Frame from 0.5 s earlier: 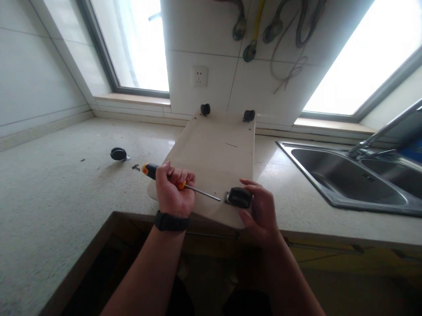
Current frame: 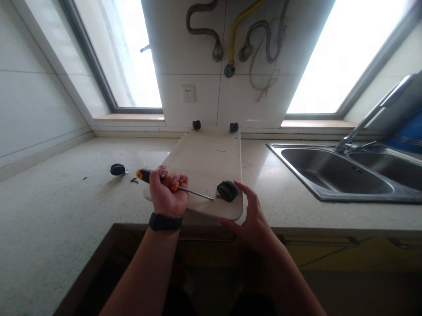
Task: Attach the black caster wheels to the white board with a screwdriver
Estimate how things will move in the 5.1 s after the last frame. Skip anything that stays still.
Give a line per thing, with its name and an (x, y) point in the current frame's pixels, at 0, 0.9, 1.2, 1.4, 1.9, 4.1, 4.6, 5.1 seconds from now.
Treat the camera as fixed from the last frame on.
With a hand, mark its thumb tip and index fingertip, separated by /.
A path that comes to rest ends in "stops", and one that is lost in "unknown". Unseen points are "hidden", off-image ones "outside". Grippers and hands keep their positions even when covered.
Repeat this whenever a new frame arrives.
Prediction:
yellow and black screwdriver: (171, 185) (173, 176) (173, 181) (173, 185) (162, 200) (266, 206) (267, 212) (268, 220)
black caster wheel: (227, 190) (229, 180) (227, 182) (227, 185) (226, 175) stops
small dark screw: hidden hidden hidden hidden hidden (134, 181) (132, 178) (152, 204)
left hand: (168, 165)/(163, 179) (170, 156)/(166, 172) (169, 161)/(165, 175) (169, 165)/(165, 180) (148, 170)/(150, 191) (133, 181)/(137, 179) (134, 179)/(132, 179) (150, 202)/(149, 202)
right hand: (223, 220)/(240, 183) (235, 188)/(237, 175) (237, 187)/(236, 177) (238, 195)/(239, 180) (230, 209)/(243, 181) (280, 196)/(271, 194) unknown

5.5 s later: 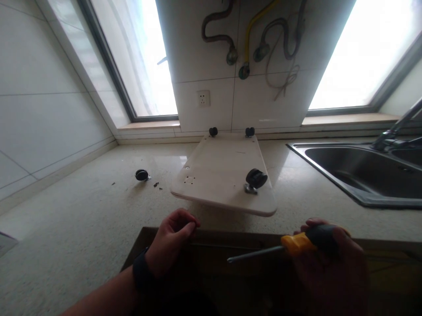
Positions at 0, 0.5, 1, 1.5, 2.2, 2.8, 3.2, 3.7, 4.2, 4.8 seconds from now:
yellow and black screwdriver: (295, 245) (274, 240) (271, 243) (262, 248) (323, 230) (324, 209) (325, 187) (290, 187) (272, 192) (262, 186)
small dark screw: (198, 226) (207, 239) (208, 242) (207, 239) (238, 221) (246, 210) (253, 199) (252, 202) hidden hidden
left hand: (197, 223)/(193, 223) (206, 246)/(207, 234) (206, 244)/(210, 235) (205, 242)/(212, 233) (201, 235)/(209, 218) (208, 213)/(216, 195) (205, 219)/(216, 201) (203, 218)/(216, 204) (205, 221)/(217, 210) (204, 223)/(218, 211)
right hand: (325, 225)/(313, 224) (302, 229)/(296, 228) (301, 236)/(294, 233) (276, 250)/(279, 242) (373, 220)/(347, 221) unknown

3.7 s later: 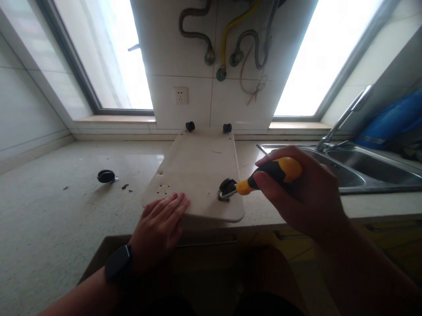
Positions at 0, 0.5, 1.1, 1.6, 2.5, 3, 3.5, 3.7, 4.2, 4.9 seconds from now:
yellow and black screwdriver: (254, 182) (239, 187) (229, 182) (230, 180) (233, 189) (235, 183) (229, 173) (232, 176) (236, 174) (235, 173)
left hand: (177, 218)/(191, 202) (179, 221)/(192, 208) (178, 222)/(192, 209) (179, 223)/(192, 210) (178, 224)/(192, 211) (180, 221)/(192, 210) (236, 193)/(226, 184) (237, 193)/(235, 187) (243, 194)/(233, 185) (243, 196)/(234, 183)
right hand: (252, 174)/(261, 170) (229, 189)/(239, 178) (226, 186)/(206, 161) (234, 182)/(211, 152) (225, 193)/(210, 163) (221, 193)/(222, 163) (210, 173)/(229, 166) (238, 176)/(217, 158) (221, 175)/(236, 168) (220, 179)/(223, 162)

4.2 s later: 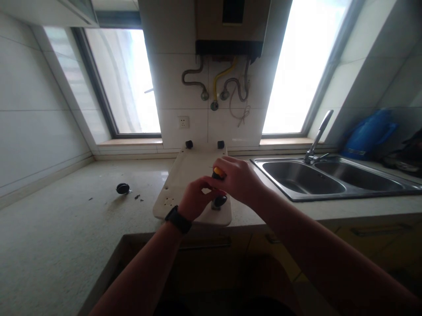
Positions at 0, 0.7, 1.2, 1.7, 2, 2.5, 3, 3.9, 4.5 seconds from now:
right hand: (206, 178)/(216, 175) (205, 181)/(208, 171) (213, 183)/(203, 172) (215, 182)/(203, 167) (212, 182)/(206, 170) (216, 184)/(204, 171) (209, 185)/(213, 173) (210, 193)/(207, 177) (214, 187)/(209, 166)

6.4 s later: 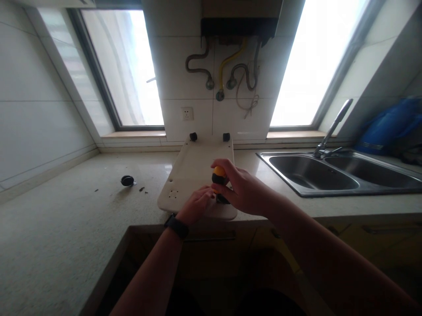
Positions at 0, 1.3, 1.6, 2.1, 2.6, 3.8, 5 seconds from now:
yellow and black screwdriver: (220, 180) (223, 177) (222, 181) (217, 182) (228, 179) (224, 177) (231, 172)
left hand: (212, 190)/(218, 198) (211, 192)/(217, 190) (213, 195)/(217, 193) (217, 200)/(219, 197) (220, 198)/(220, 191) (231, 189)/(233, 187) (236, 182)/(236, 182)
right hand: (215, 187)/(212, 170) (212, 185)/(218, 168) (217, 191)/(213, 175) (218, 195)/(212, 180) (215, 183)/(225, 171) (231, 176)/(211, 167) (231, 174)/(226, 166)

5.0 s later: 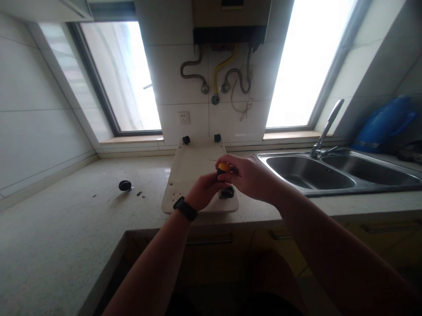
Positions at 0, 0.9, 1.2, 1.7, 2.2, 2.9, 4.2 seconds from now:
left hand: (228, 184)/(229, 184) (230, 183)/(229, 182) (229, 184)/(230, 182) (229, 185)/(231, 182) (229, 186)/(227, 192) (231, 184)/(228, 186) (231, 181)/(232, 182)

